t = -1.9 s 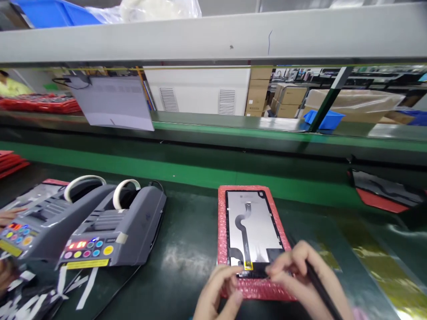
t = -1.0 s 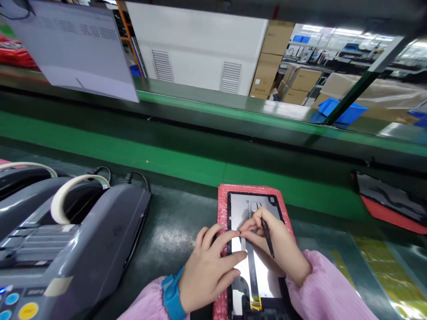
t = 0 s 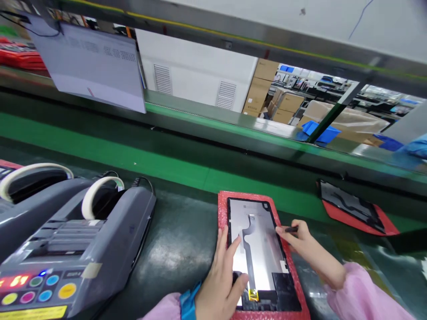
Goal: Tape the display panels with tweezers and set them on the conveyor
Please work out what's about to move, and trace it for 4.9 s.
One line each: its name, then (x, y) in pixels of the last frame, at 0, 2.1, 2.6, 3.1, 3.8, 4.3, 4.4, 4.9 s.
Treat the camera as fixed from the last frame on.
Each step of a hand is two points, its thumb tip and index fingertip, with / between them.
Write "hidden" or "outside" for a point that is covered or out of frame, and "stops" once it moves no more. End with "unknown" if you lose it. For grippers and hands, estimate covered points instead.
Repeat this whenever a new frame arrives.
black tweezers: (291, 230) (315, 198) (313, 232) (371, 241) (295, 262) (308, 280) (302, 280) (365, 306)
display panel with flex cable: (259, 253) (274, 163) stops
red bubble wrap sleeve: (260, 257) (265, 173) stops
display panel with flex cable: (350, 204) (296, 181) (276, 231) (307, 234) (256, 262) (262, 265) stops
red bubble wrap sleeve: (357, 215) (292, 185) (278, 245) (269, 252) (255, 264) (259, 267) (261, 267) (263, 268)
left hand: (241, 274)/(239, 239) (262, 255)/(263, 236) (288, 245)/(266, 212) unknown
right hand: (275, 224)/(291, 224) (317, 200)/(319, 198) (297, 231)/(310, 228) (349, 225)/(353, 233) (282, 248)/(292, 257) (299, 271)/(295, 267) (297, 270)/(289, 262) (343, 280)/(333, 284)

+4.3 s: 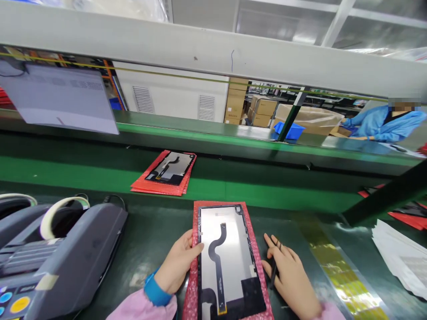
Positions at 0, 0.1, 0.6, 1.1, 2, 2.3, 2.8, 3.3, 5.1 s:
black tweezers: (274, 268) (269, 269) (316, 281) (314, 289) (284, 317) outside outside outside (266, 309)
small yellow tape piece: hidden hidden hidden (279, 263) (238, 304) (226, 308) (226, 310) (227, 312) (226, 315)
left hand: (212, 247)/(208, 235) (213, 247)/(209, 237) (208, 274)/(214, 242) (219, 317)/(232, 272) outside/(229, 304) outside/(228, 302) outside/(228, 302) outside/(229, 303) outside
right hand: (266, 262)/(264, 258) (264, 261)/(258, 255) (297, 261)/(294, 267) (293, 273)/(298, 283) (265, 305)/(270, 319) (247, 308)/outside (242, 310)/outside (241, 310)/outside outside/(249, 316)

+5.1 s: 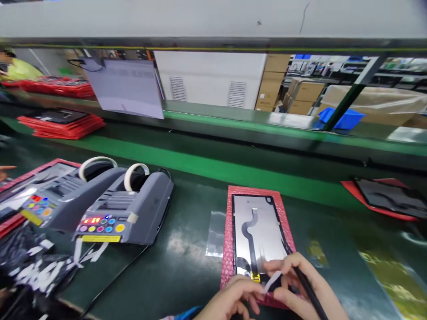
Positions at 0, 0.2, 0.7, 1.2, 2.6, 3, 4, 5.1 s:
black tweezers: (304, 280) (305, 260) (263, 227) (261, 224) (381, 210) (369, 213) (330, 224) (293, 254)
display panel with flex cable: (390, 196) (390, 196) (390, 196) (390, 196) (337, 182) (329, 179) (295, 226) (259, 242)
red bubble wrap sleeve: (384, 200) (384, 200) (384, 200) (384, 200) (333, 188) (325, 185) (274, 246) (258, 243)
white tape strip: (272, 282) (271, 251) (244, 228) (244, 229) (243, 230) (243, 230) hidden hidden
left hand: outside/(263, 296) (254, 300)/(261, 259) (225, 229)/(243, 226) (232, 235)/(245, 238) (225, 227)/(231, 211) (216, 215)/(223, 205) (258, 203)/(260, 208) (219, 210)/(223, 208)
right hand: (272, 281)/(284, 281) (272, 250)/(294, 259) (246, 231)/(258, 229) (245, 230)/(254, 225) (380, 212)/(372, 211) (353, 201)/(353, 200) (312, 218)/(322, 224) (283, 242)/(291, 247)

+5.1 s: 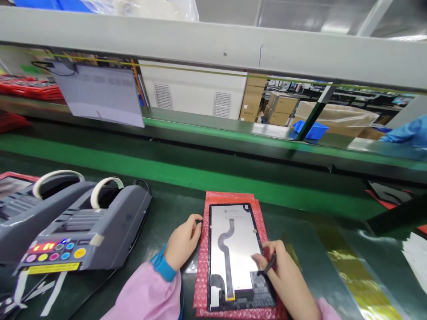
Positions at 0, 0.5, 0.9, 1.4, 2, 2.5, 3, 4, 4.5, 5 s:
black tweezers: (270, 264) (319, 265) (320, 274) (321, 273) (300, 295) (277, 319) (272, 317) (286, 314) (293, 318) outside
small yellow tape piece: hidden (288, 253) (288, 253) (290, 254) (262, 272) (231, 291) (231, 290) (231, 294) stops
left hand: (200, 224)/(204, 221) (225, 301)/(235, 268) (226, 300)/(236, 262) (227, 303)/(237, 262) (223, 309)/(234, 295) (222, 298)/(237, 289) (222, 298)/(235, 290) outside/(239, 298) (120, 278)/(146, 265) (64, 278)/(85, 286)
right hand: (260, 252)/(269, 257) (302, 253)/(300, 257) (299, 263)/(300, 264) (298, 258)/(299, 268) unknown

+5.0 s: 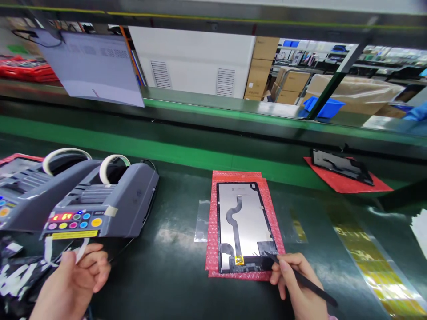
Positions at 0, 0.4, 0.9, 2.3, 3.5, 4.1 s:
black tweezers: (304, 280) (284, 270) (271, 219) (272, 185) (305, 168) (319, 196)
display panel with flex cable: (341, 166) (341, 166) (341, 166) (341, 166) (280, 143) (293, 188)
red bubble wrap sleeve: (344, 178) (344, 178) (344, 178) (344, 178) (269, 154) (269, 193)
white tape strip: (81, 251) (195, 262) (239, 215) (227, 216) hidden hidden
left hand: (83, 243)/(104, 251) (200, 279)/(211, 265) (222, 225)/(232, 217) (224, 237)/(230, 219) (278, 199)/(277, 199) (271, 201)/(263, 192)
right hand: (280, 260)/(276, 264) (259, 261)/(260, 260) (246, 214)/(265, 219) (258, 182)/(268, 185) (300, 170)/(295, 172) (303, 188)/(311, 197)

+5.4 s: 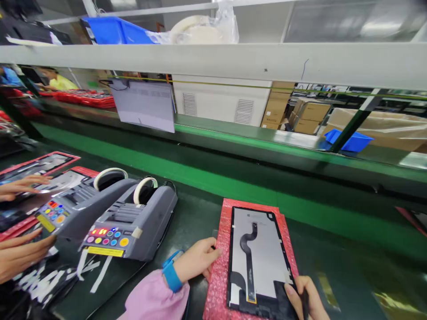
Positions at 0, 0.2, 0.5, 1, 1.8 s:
black tweezers: (312, 291) (306, 298) (366, 303) (372, 307) (370, 308)
red bubble wrap sleeve: (250, 262) (255, 262) (262, 254) stops
left hand: (231, 249)/(223, 256) (227, 248)/(215, 260) (233, 252)/(237, 254) outside/(268, 281) outside/(266, 280)

